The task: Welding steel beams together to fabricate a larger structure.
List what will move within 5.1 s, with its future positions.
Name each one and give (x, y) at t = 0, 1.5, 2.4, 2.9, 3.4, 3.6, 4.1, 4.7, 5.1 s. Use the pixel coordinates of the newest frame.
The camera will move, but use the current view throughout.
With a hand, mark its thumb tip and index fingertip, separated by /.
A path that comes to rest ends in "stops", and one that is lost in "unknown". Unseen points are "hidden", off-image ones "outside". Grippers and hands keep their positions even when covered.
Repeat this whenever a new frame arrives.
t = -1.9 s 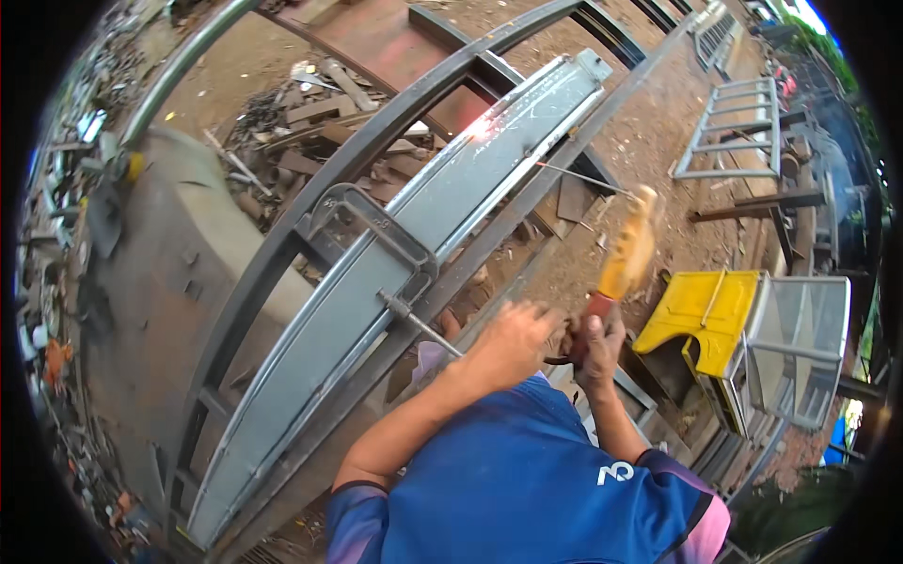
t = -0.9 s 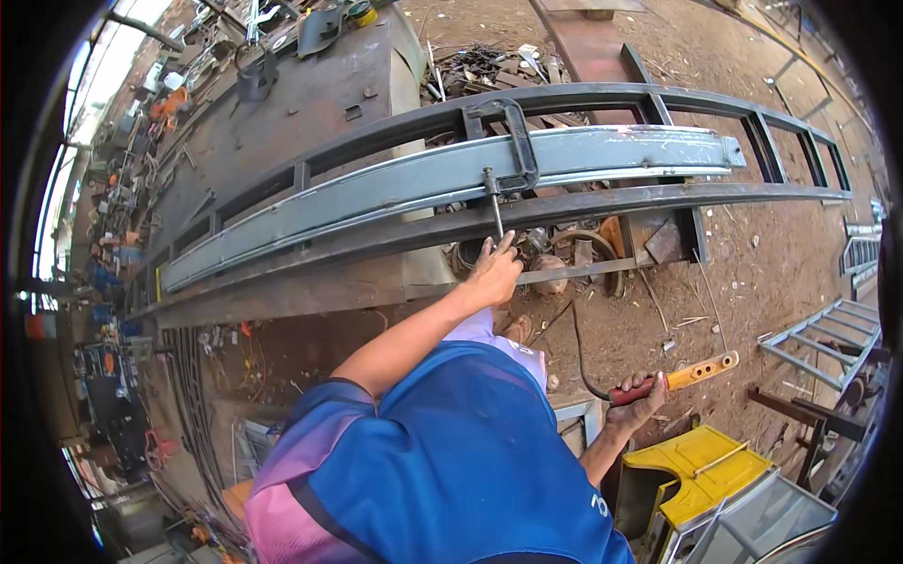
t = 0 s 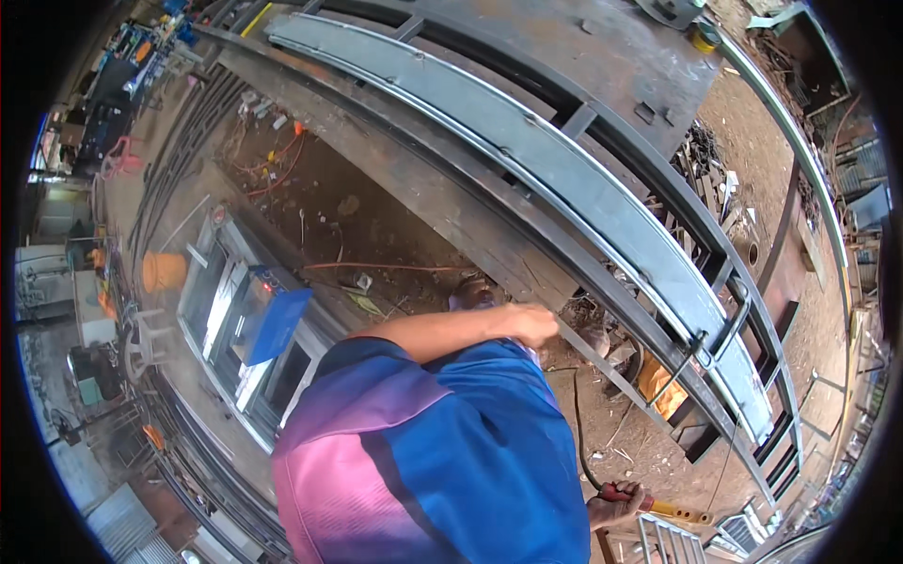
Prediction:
yellow and red welding electrode holder with rod: (655, 506) (531, 560) (600, 546) (652, 499) (676, 468) (703, 460) (723, 427) (712, 440) (718, 430)
thin wooden stick: hidden (658, 468) hidden hidden (164, 254) (418, 245) (429, 261) (454, 248) (436, 239)
left hand: (541, 341)/(539, 338) (675, 440)/(671, 443) (597, 413)/(591, 412) unknown
right hand: (648, 486)/(637, 493) (537, 541)/(532, 545) (599, 529)/(594, 530) (646, 477)/(643, 482) (659, 450)/(658, 455) (682, 435)/(684, 440) (684, 424)/(691, 425) (672, 424)/(681, 426) (681, 427)/(691, 422)

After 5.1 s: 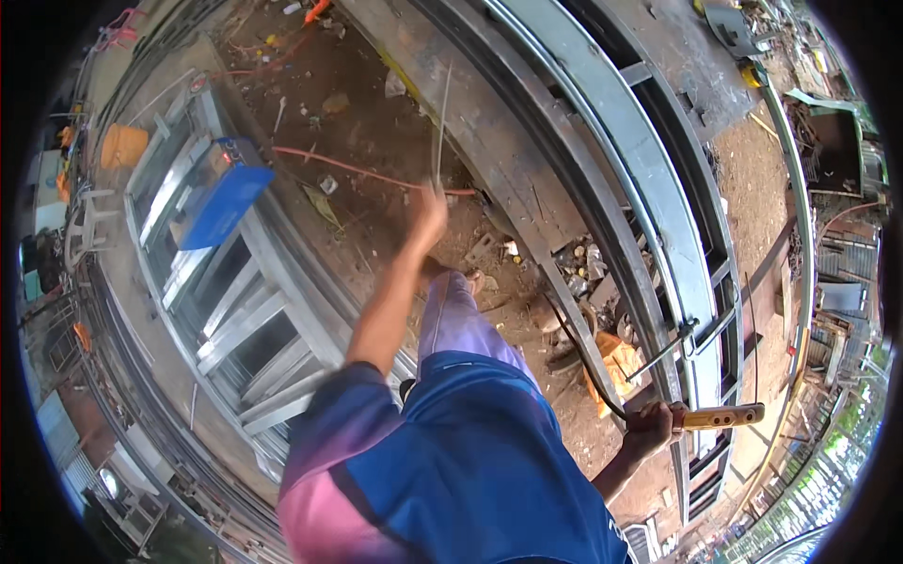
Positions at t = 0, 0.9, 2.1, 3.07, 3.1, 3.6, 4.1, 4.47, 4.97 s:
yellow and red welding electrode holder with rod: (701, 419) (683, 439) (676, 406) (688, 419) (689, 419) (692, 409) (684, 421) (681, 407) (670, 403)
thin wooden stick: (442, 134) (261, 80) (455, 161) (285, 77) (274, 141) (341, 76) (423, 265) (410, 140) (461, 115)
left hand: (435, 185)/(432, 190) (381, 116)/(390, 130) (443, 209)/(449, 213) (390, 112)/(401, 117) (412, 134)/(418, 138) (350, 168)/(370, 176) (430, 299)/(430, 297) (411, 241)/(421, 248) (472, 138)/(468, 131)
right hand: (664, 408)/(673, 405) (655, 423)/(659, 424) (643, 399)/(645, 398) (655, 408)/(662, 407) (655, 407)/(663, 407) (656, 400)/(663, 398) (646, 407)/(653, 408) (645, 392)/(651, 395) (634, 389)/(639, 391)

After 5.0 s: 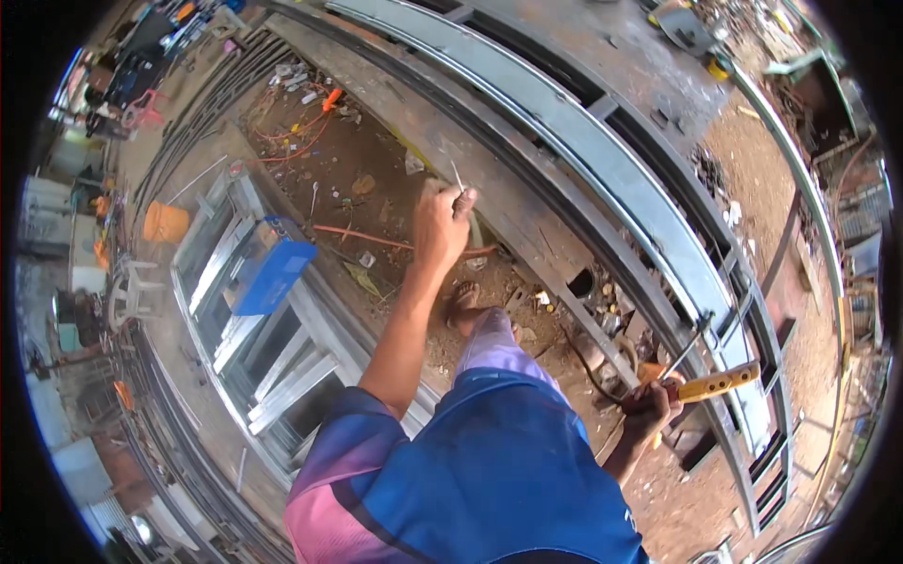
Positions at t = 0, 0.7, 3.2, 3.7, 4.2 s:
thin wooden stick: (456, 173) (439, 167) (452, 183) (492, 254) (491, 251)
left hand: (467, 189)/(465, 185) (446, 238)/(445, 227) (464, 249)/(469, 256) (483, 308)/(482, 310) (471, 295)/(471, 288)

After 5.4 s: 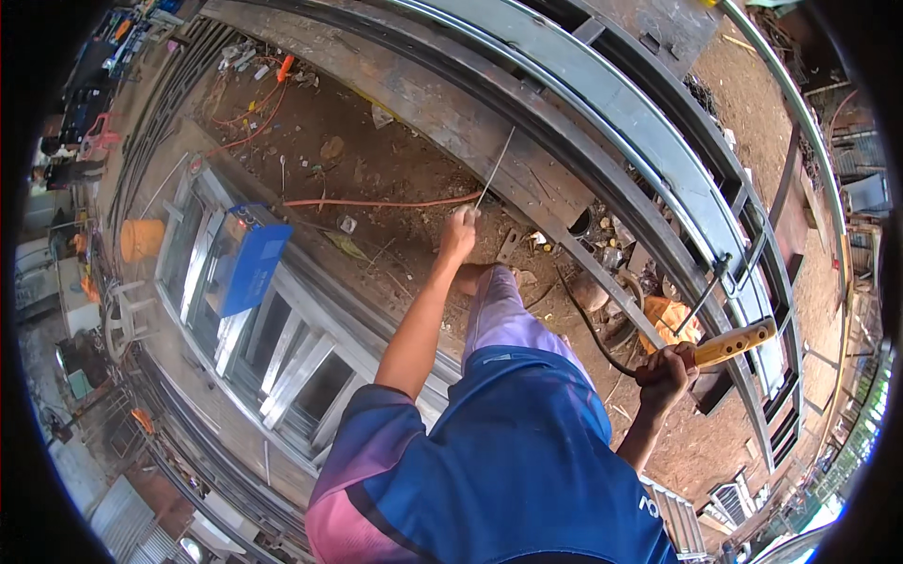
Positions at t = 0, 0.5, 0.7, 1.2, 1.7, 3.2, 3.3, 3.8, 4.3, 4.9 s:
yellow and red welding electrode holder with rod: (713, 351) (718, 338) (719, 326) (721, 333) (716, 335) (701, 340) (698, 344) (692, 335) (641, 372) (613, 456)
thin wooden stick: (492, 172) (236, 124) (443, 173) (471, 180) (458, 171) (411, 136) (418, 119) (414, 145) (426, 47) (531, 210)
left hand: (471, 215)/(473, 221) (355, 162)/(370, 171) (437, 212)/(438, 217) (475, 232)/(475, 234) (467, 223)/(468, 228) (423, 137)/(430, 138) (429, 127)/(435, 130) (420, 146)/(425, 143) (407, 109)/(415, 91) (523, 223)/(520, 224)
right hand: (672, 352)/(678, 353) (675, 342)/(684, 341) (674, 333)/(684, 331) (673, 346)/(684, 342) (671, 347)/(683, 343) (657, 340)/(663, 340) (656, 342)/(662, 342) (642, 323)/(646, 328) (586, 350)/(592, 359) (590, 423)/(585, 435)

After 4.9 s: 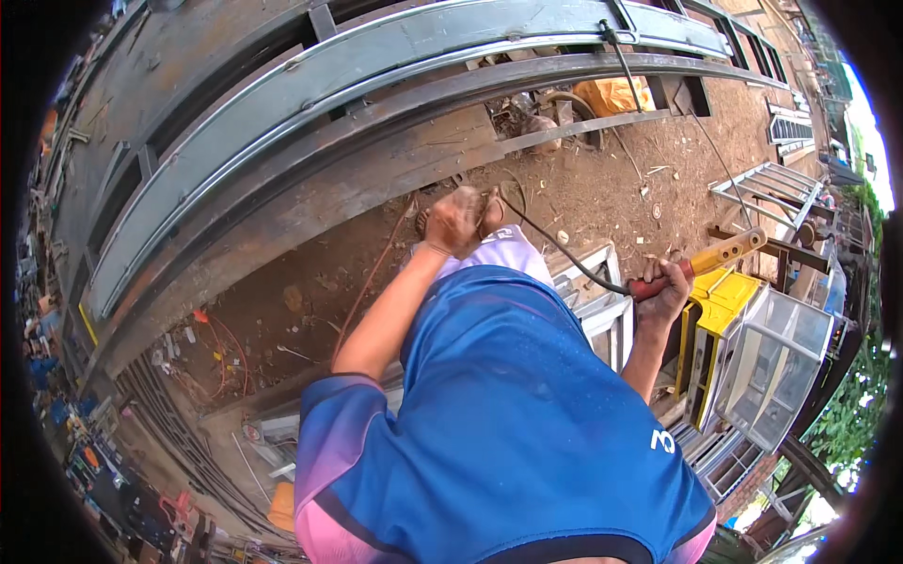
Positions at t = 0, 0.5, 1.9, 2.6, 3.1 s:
yellow and red welding electrode holder with rod: (701, 262) (698, 259) (711, 269) (719, 277) (716, 274)
thin wooden stick: (460, 183) (486, 172) stops
left hand: (468, 198)/(466, 198) (462, 221)/(460, 224) (463, 223)/(463, 225) (458, 226)/(457, 226) (466, 218)/(461, 223)
right hand: (666, 261)/(672, 270) (662, 262)/(670, 269) (677, 271)/(683, 276) (691, 281)/(694, 288) (690, 273)/(693, 280)

